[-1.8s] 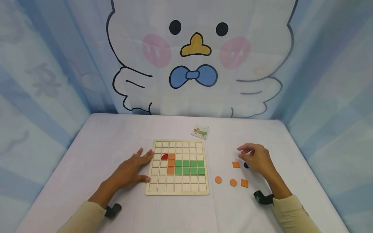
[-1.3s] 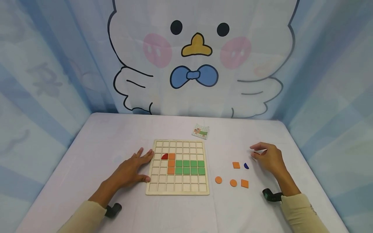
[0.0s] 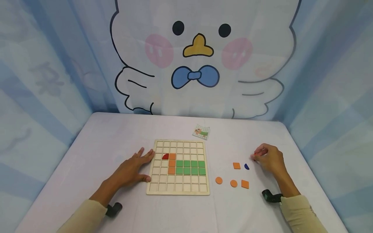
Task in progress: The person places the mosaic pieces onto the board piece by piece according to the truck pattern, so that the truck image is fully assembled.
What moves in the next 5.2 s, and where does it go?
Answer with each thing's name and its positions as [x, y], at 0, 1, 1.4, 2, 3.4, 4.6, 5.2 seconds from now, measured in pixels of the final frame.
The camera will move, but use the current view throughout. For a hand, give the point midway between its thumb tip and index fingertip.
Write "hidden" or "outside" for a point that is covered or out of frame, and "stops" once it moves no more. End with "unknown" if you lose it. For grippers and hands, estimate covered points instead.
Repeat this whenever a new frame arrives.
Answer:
red quarter-circle tile: [254, 157] [229, 153] [218, 155] [205, 157] [164, 161] [157, 164] [157, 163]
right hand: [253, 154] [231, 153] [220, 154] [206, 156] [165, 160] [160, 160] [162, 160]

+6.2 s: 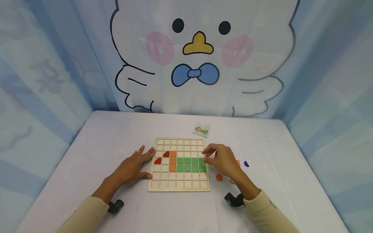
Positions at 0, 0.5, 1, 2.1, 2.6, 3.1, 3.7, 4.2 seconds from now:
blue semicircle tile: [246, 164] [246, 164] [246, 164] hidden [226, 159] [207, 157] [183, 160] [168, 160]
right hand: [204, 156] [229, 158] [243, 160] [241, 161] [228, 158] [209, 156] [185, 158] [169, 158]

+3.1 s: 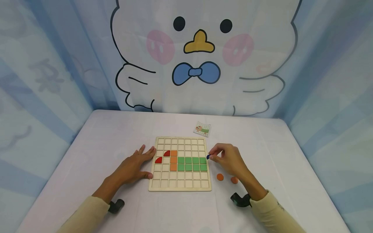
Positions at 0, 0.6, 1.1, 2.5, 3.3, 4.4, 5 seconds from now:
blue semicircle tile: [208, 157] [184, 159] [168, 159] stops
orange square tile: [238, 162] [238, 162] [238, 162] [238, 162] hidden [237, 162] [225, 161]
right hand: [210, 156] [186, 158] [170, 157] [174, 156] [214, 156] [236, 162] [227, 160]

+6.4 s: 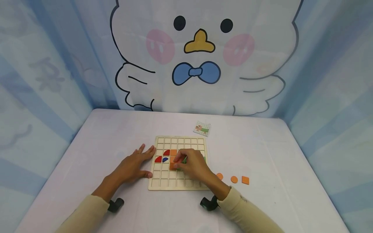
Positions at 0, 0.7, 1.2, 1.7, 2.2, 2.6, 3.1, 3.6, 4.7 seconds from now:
orange square tile: [174, 165] [165, 166] stops
orange square tile: [245, 180] [245, 180] [245, 180] [245, 180] [245, 180] [245, 180] [245, 180] [246, 179] [207, 168]
right hand: [175, 164] [167, 164] [169, 163] [187, 163] [211, 167] [231, 171] [243, 177] [243, 178] [209, 167]

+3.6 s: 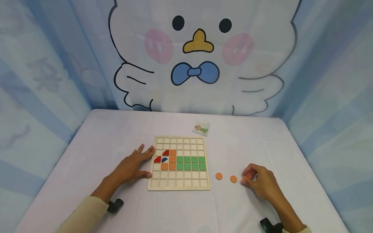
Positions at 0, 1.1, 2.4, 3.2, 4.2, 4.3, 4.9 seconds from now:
orange square tile: [245, 179] [206, 168] [161, 166] [156, 167] stops
right hand: [242, 178] [208, 167] [163, 163] [160, 165] [195, 167] [199, 168] [218, 172]

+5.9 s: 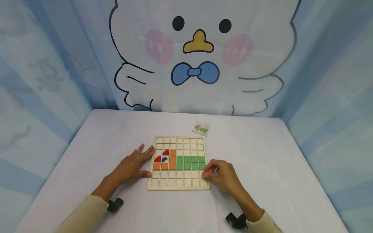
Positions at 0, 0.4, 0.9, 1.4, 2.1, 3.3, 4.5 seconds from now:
orange circle tile: [205, 175] [193, 174] [177, 173] [165, 173] stops
orange circle tile: [233, 178] [233, 178] [233, 178] [233, 178] [233, 178] hidden [221, 177]
right hand: [205, 174] [193, 173] [177, 172] [166, 171] [164, 172] [216, 170] [222, 175]

